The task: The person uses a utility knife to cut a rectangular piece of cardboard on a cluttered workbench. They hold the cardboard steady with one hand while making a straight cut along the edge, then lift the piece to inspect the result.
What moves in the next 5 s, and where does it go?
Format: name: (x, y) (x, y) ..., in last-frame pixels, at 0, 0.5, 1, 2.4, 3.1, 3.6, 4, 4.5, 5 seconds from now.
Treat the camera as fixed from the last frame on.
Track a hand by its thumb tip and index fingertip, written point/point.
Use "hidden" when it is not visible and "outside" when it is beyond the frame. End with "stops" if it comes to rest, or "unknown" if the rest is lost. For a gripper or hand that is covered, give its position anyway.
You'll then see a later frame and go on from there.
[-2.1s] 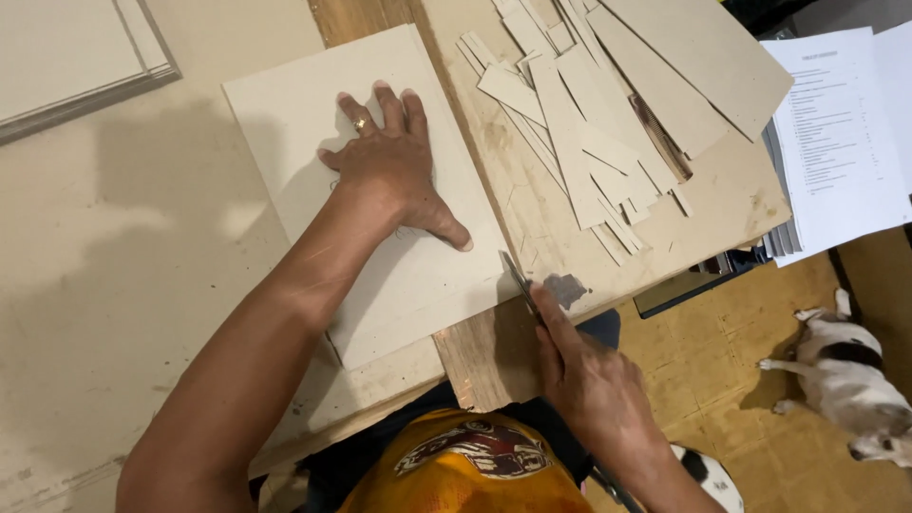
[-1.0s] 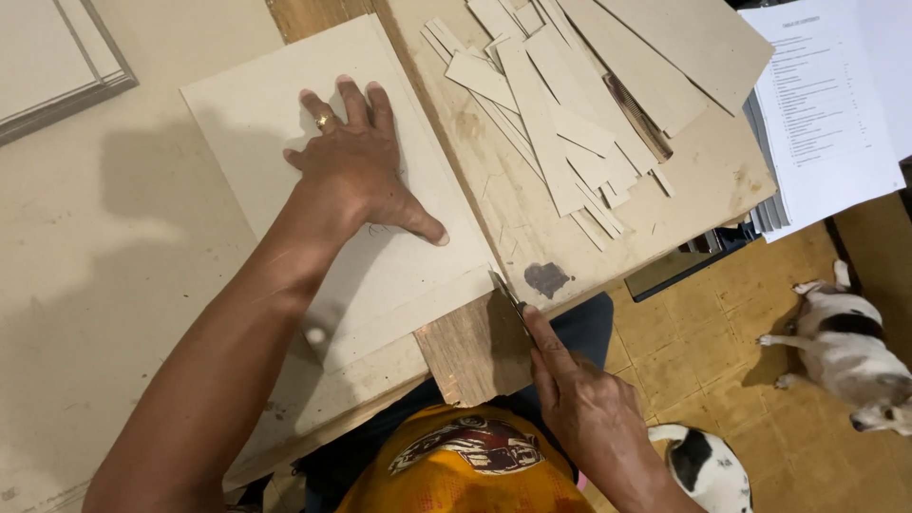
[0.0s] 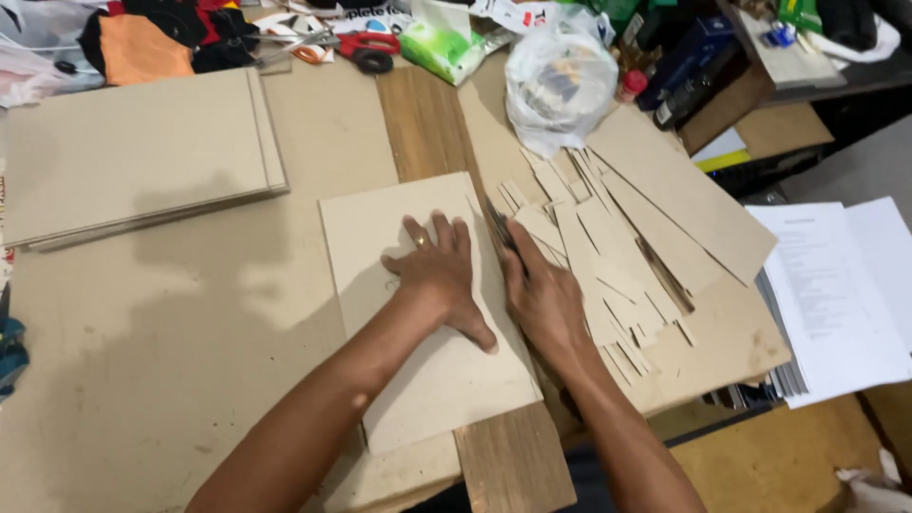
utility knife with dark handle: (504, 235) (480, 200) (487, 222) (579, 396) (481, 203) (483, 214) (526, 335) (557, 447) (575, 434)
right hand: (511, 263)/(510, 228) (488, 222)/(483, 191) (489, 240)/(486, 210) (585, 438)/(590, 387) (486, 224)/(483, 193) (487, 227)/(482, 200) (536, 363)/(528, 325) (564, 502)/(566, 435) (581, 479)/(586, 418)

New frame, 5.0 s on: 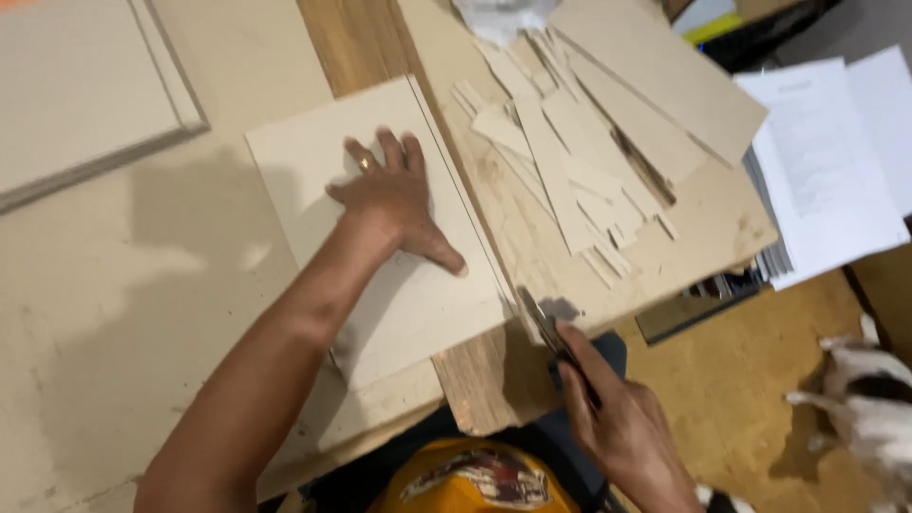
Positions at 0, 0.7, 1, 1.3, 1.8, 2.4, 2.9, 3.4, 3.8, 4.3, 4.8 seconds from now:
utility knife with dark handle: (553, 339) (541, 224) (449, 125) (429, 112) (429, 120) (527, 336) (550, 365) (451, 132) (427, 108) (422, 107) (495, 263)
right hand: (561, 380)/(562, 322) (544, 259)/(552, 212) (457, 155)/(452, 118) (437, 135)/(433, 98) (435, 137)/(432, 106) (538, 379)/(536, 324) (560, 407)/(560, 356) (463, 163)/(456, 124) (438, 129)/(431, 94) (431, 125)/(427, 96) (505, 297)/(500, 258)

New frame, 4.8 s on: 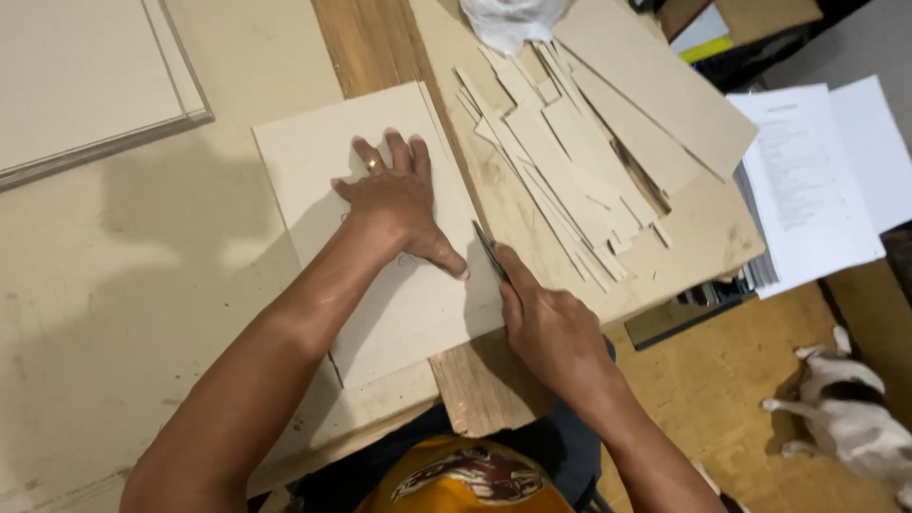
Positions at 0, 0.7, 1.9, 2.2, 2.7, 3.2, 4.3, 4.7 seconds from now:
utility knife with dark handle: (496, 262) (553, 377) (459, 131) (437, 113) (440, 127) (491, 246) (575, 367) (500, 194)
right hand: (506, 295)/(501, 257) (565, 415)/(566, 357) (465, 158)/(460, 123) (445, 134)/(440, 100) (447, 144)/(442, 115) (505, 280)/(498, 241) (582, 406)/(588, 361) (506, 225)/(505, 176)

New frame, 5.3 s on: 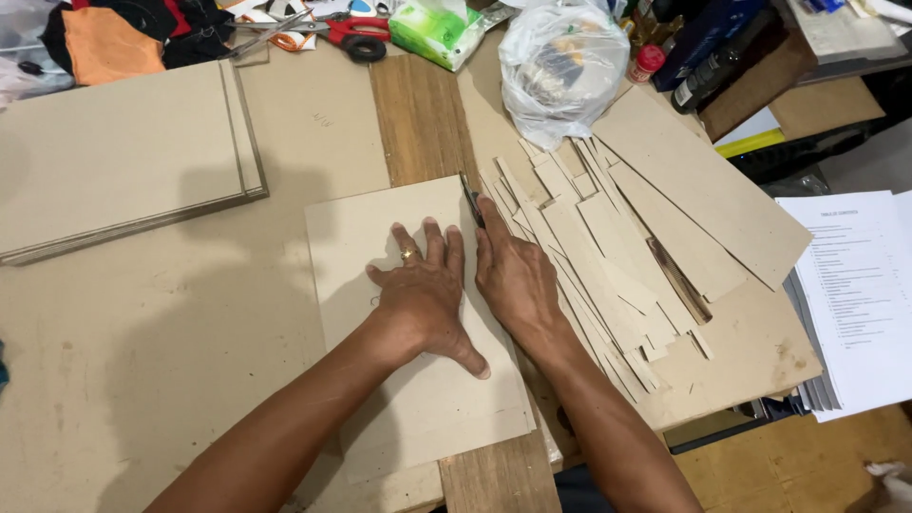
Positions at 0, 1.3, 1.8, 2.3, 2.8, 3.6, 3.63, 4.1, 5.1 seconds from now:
utility knife with dark handle: (476, 212) (551, 469) (574, 420) (483, 218) (474, 210) (551, 481) (551, 480) (550, 426) (586, 362)
left hand: (480, 382)/(451, 239) (486, 383)/(457, 229) (483, 383)/(454, 228) (476, 385)/(450, 238) (476, 385)/(450, 237) (482, 384)/(453, 231) (482, 382)/(453, 230) (481, 388)/(452, 231) (422, 270)/(403, 201)
right hand: (483, 235)/(481, 198) outside/(562, 471) (579, 470)/(590, 416) (490, 249)/(487, 210) (481, 237)/(480, 202) outside/(563, 472) outside/(563, 470) (554, 456)/(556, 405) (577, 447)/(587, 406)

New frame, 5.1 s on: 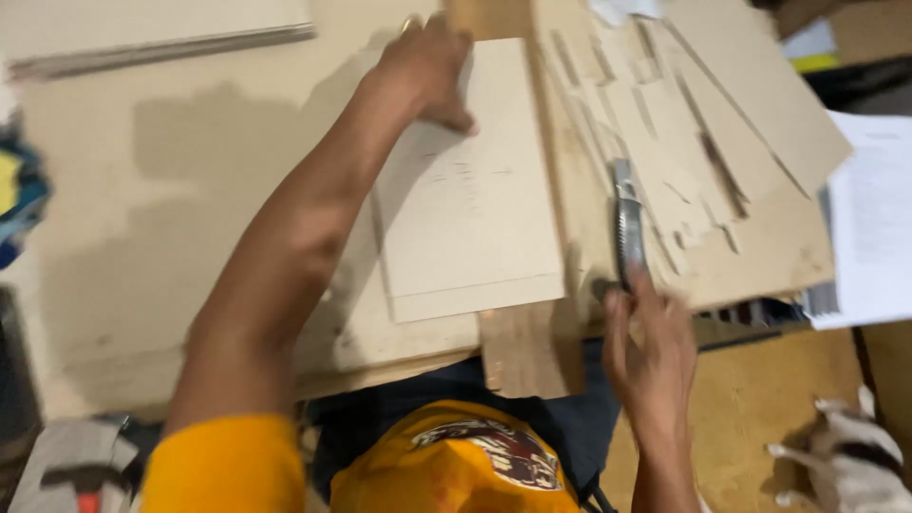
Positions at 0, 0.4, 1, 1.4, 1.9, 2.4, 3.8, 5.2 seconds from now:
utility knife with dark handle: (628, 235) (617, 251) stops
cardboard sheets marked SAMPLE E-4: (463, 182) (472, 182) (304, 178) (276, 193) (266, 183) (287, 93) (415, 221) (339, 78)
left hand: (474, 137)/(460, 62) (471, 111)/(446, 49) (86, 159)/(69, 81) (131, 217)/(102, 167) (221, 164)/(244, 125) (171, 194)/(139, 151) (320, 306)/(248, 229) (207, 168)/(168, 109)
right hand: (612, 306)/(625, 273) (532, 363)/(528, 316) (463, 221)/(482, 208) (415, 189)/(416, 175) (418, 184)/(428, 175) (452, 176)/(443, 162) (490, 270)/(478, 241) (427, 160)/(453, 180)

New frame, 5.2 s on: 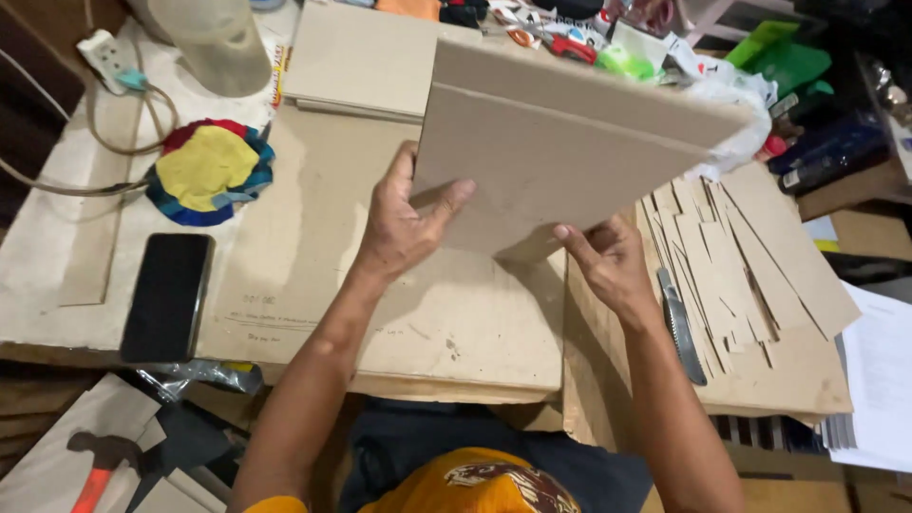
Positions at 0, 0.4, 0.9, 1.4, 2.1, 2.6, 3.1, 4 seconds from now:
cardboard sheets marked SAMPLE E-4: (549, 160) (532, 161) (501, 176) (504, 171) (552, 304) (542, 330) (536, 211) (465, 240)
left hand: (471, 189)/(453, 150) (462, 195)/(445, 150) (457, 191)/(452, 159) (454, 200)/(444, 162) (548, 269)/(579, 229) (555, 297)/(584, 257) (457, 228)/(423, 154) (400, 252)/(347, 182)
right hand: (565, 229)/(580, 247) (548, 224)/(591, 190) (559, 241)/(551, 225) (552, 238)/(547, 242) (534, 358)/(527, 356) (515, 367)/(517, 397) (589, 287)/(596, 308) (540, 278)/(562, 304)

